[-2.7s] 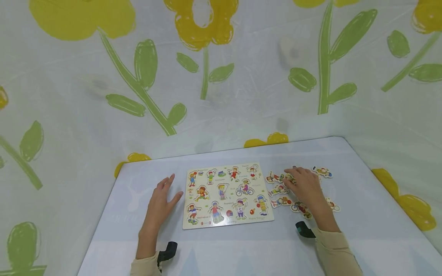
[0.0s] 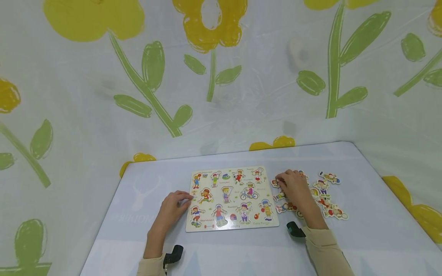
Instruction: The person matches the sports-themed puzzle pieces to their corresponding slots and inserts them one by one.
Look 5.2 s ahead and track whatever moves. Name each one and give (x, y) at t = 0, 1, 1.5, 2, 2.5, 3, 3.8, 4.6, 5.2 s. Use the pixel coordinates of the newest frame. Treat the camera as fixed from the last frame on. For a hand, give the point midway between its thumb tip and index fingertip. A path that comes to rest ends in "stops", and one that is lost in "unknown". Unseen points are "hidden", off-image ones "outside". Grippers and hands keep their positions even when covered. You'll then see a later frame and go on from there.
skateboarding child puzzle piece: (278, 183) (272, 185) (265, 188) (257, 193) (251, 195) (245, 199) (231, 207) (208, 216) (198, 218)
right hand: (276, 181) (271, 182) (263, 186) (256, 190) (248, 194) (243, 196) (229, 203) (204, 213) (195, 214)

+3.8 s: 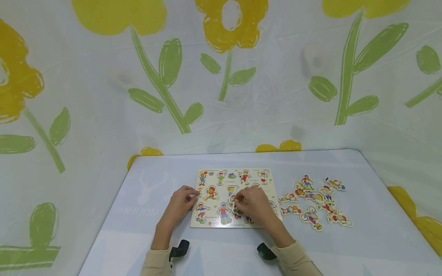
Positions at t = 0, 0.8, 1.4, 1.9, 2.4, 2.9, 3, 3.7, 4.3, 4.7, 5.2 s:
skateboarding child puzzle piece: (237, 205) (213, 213) (203, 214) stops
right hand: (235, 202) (210, 209) (201, 210) (199, 210) (199, 210) (199, 210) (199, 211) (210, 212) (226, 209) (237, 206) (250, 201)

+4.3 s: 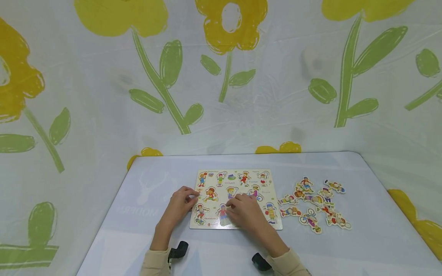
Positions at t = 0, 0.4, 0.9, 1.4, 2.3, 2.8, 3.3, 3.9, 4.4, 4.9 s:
right hand: (225, 210) (236, 208) (250, 202) (262, 198) (284, 192) (292, 191) (296, 191) stops

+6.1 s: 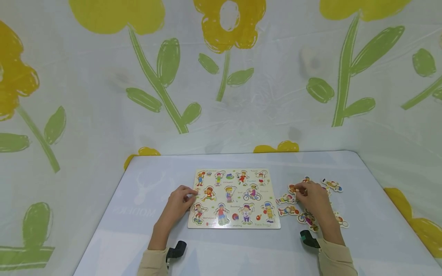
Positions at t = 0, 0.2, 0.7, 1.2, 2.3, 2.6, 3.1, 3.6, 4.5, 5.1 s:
running child puzzle piece: (294, 192) (293, 191) (287, 191) (282, 192) (248, 194) (241, 194) (223, 196) (215, 195) (208, 195) (208, 195)
right hand: (296, 191) (294, 190) (288, 191) (282, 190) (247, 194) (240, 193) (222, 197) (214, 197) (206, 195) (206, 195)

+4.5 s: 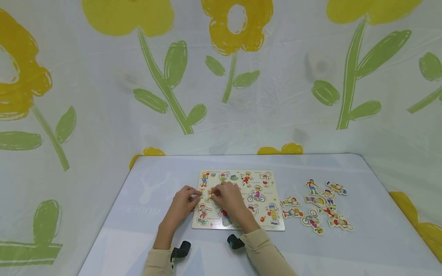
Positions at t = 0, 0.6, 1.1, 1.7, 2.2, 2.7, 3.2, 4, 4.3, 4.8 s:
right hand: (210, 196) (210, 196) (212, 197) (225, 198) (241, 202) (261, 204) (277, 207) (291, 213) stops

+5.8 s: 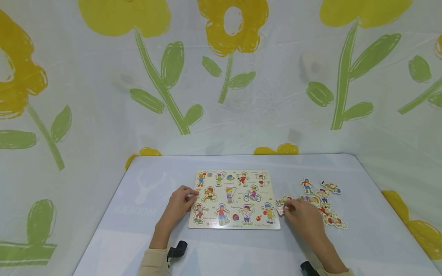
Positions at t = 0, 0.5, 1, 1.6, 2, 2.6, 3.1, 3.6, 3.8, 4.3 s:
basketball player puzzle piece: (285, 209) (274, 203) (258, 195) (233, 187) (220, 184) (209, 181) (205, 180) stops
right hand: (286, 210) (273, 201) (256, 194) (230, 186) (217, 184) (206, 181) (202, 179) stops

